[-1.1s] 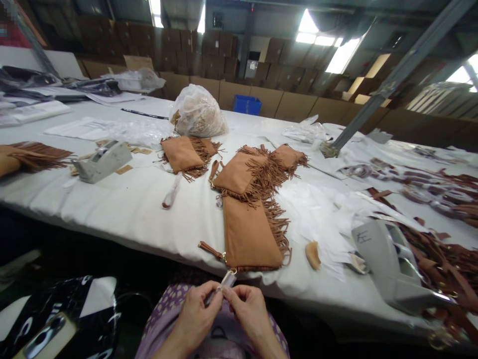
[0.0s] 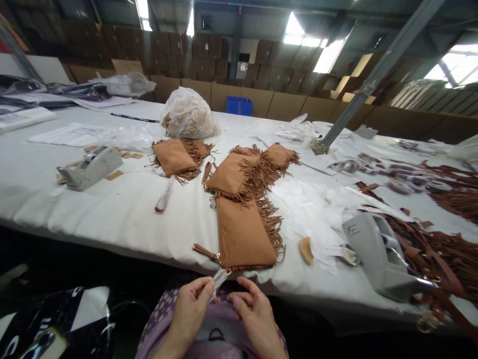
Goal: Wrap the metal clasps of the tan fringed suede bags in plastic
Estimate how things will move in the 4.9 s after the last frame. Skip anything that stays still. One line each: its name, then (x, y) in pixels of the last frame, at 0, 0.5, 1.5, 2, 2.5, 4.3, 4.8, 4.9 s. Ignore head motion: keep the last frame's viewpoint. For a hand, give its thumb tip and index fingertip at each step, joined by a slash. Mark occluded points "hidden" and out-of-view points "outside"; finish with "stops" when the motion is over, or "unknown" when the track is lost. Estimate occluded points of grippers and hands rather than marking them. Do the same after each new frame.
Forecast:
left hand: (216, 281)/(219, 285) (220, 285)/(210, 279) (216, 291)/(214, 287) (227, 257)/(232, 250) (246, 264)/(246, 270) unknown
right hand: (230, 293)/(235, 278) (222, 282)/(220, 279) (214, 256)/(210, 257) (232, 262)/(225, 261) (258, 261)/(250, 249) (332, 238)/(337, 245) (346, 234)/(339, 240) (347, 235)/(342, 238)

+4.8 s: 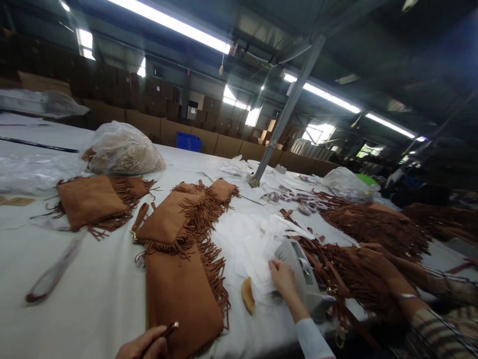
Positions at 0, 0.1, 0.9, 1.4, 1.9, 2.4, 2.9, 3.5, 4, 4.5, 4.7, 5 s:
tan fringed suede bag: hidden hidden (177, 301) (178, 295) (175, 295) (172, 292) (173, 290) (172, 292) (177, 292) stops
small translucent plastic sheet: hidden (266, 265) (207, 290) (171, 311) (185, 305) (198, 296) (189, 294) (187, 295) (171, 333) outside outside outside
right hand: (273, 261)/(269, 268) (274, 262)/(271, 266) (200, 293)/(200, 302) (161, 337)/(162, 338) (172, 317)/(168, 322) (179, 301)/(184, 304) (169, 307)/(170, 323) (168, 310)/(171, 322) outside/(142, 358) outside/(144, 348) outside/(145, 351) outside/(143, 355)

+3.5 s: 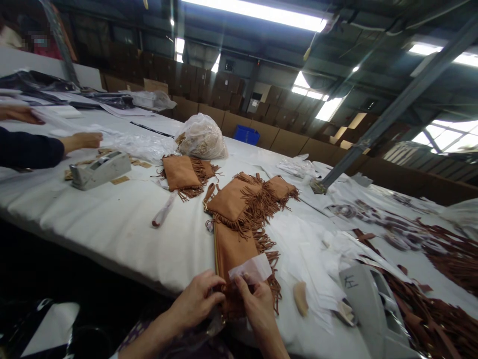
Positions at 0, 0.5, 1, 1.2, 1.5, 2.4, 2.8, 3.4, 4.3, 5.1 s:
small translucent plastic sheet: (250, 271) (237, 293) (192, 322) (191, 323) (193, 320) (210, 298) (215, 292) (205, 299) (200, 309) (198, 323)
left hand: (223, 294)/(229, 288) (216, 295)/(214, 297) (200, 320)/(197, 329) (203, 313)/(198, 328) (216, 301)/(210, 316) (208, 299)/(214, 285) (212, 295)/(228, 270) (205, 312)/(200, 310) (206, 320)/(203, 304) (211, 316)/(196, 323)
right hand: (236, 275)/(235, 285) (218, 300)/(214, 299) (218, 310)/(216, 292) (219, 310)/(215, 295) (220, 311)/(215, 297) (220, 318)/(217, 310) (218, 305)/(214, 295) (214, 303)/(212, 313) (214, 305)/(206, 311) (239, 304)/(232, 297)

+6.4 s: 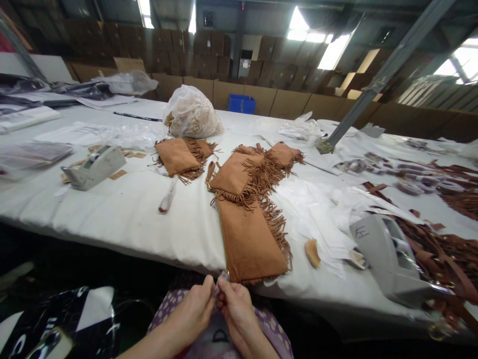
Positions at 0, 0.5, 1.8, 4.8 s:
small translucent plastic sheet: (220, 286) (210, 309) (212, 301) (223, 293)
right hand: (219, 274)/(220, 291) (218, 278)/(220, 284) (227, 271)/(228, 285) (375, 323)/(371, 328)

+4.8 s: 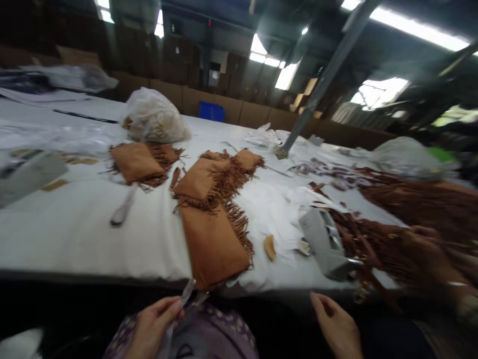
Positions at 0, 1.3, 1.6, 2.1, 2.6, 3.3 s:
left hand: (186, 301)/(182, 304) (175, 306)/(182, 296) (181, 299)/(184, 297) (179, 298)/(181, 302) (181, 296)/(173, 298) (168, 316)/(171, 295)
right hand: (311, 297)/(309, 303) (178, 292)/(182, 308) (178, 294)/(182, 307) (190, 306)/(196, 296) (186, 294)/(197, 266) (211, 249)/(216, 238)

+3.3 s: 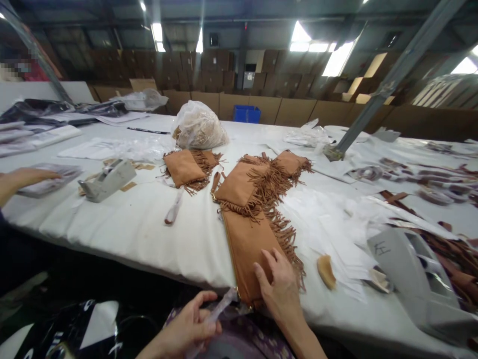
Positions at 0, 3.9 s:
tan fringed suede bag: (256, 251) (208, 150)
tan fringed suede bag: (240, 185) (242, 243)
small translucent plastic sheet: (218, 310) (189, 195)
left hand: (218, 327)/(218, 303) (208, 269)/(219, 264)
right hand: (258, 264)/(262, 252) (263, 271)/(276, 254)

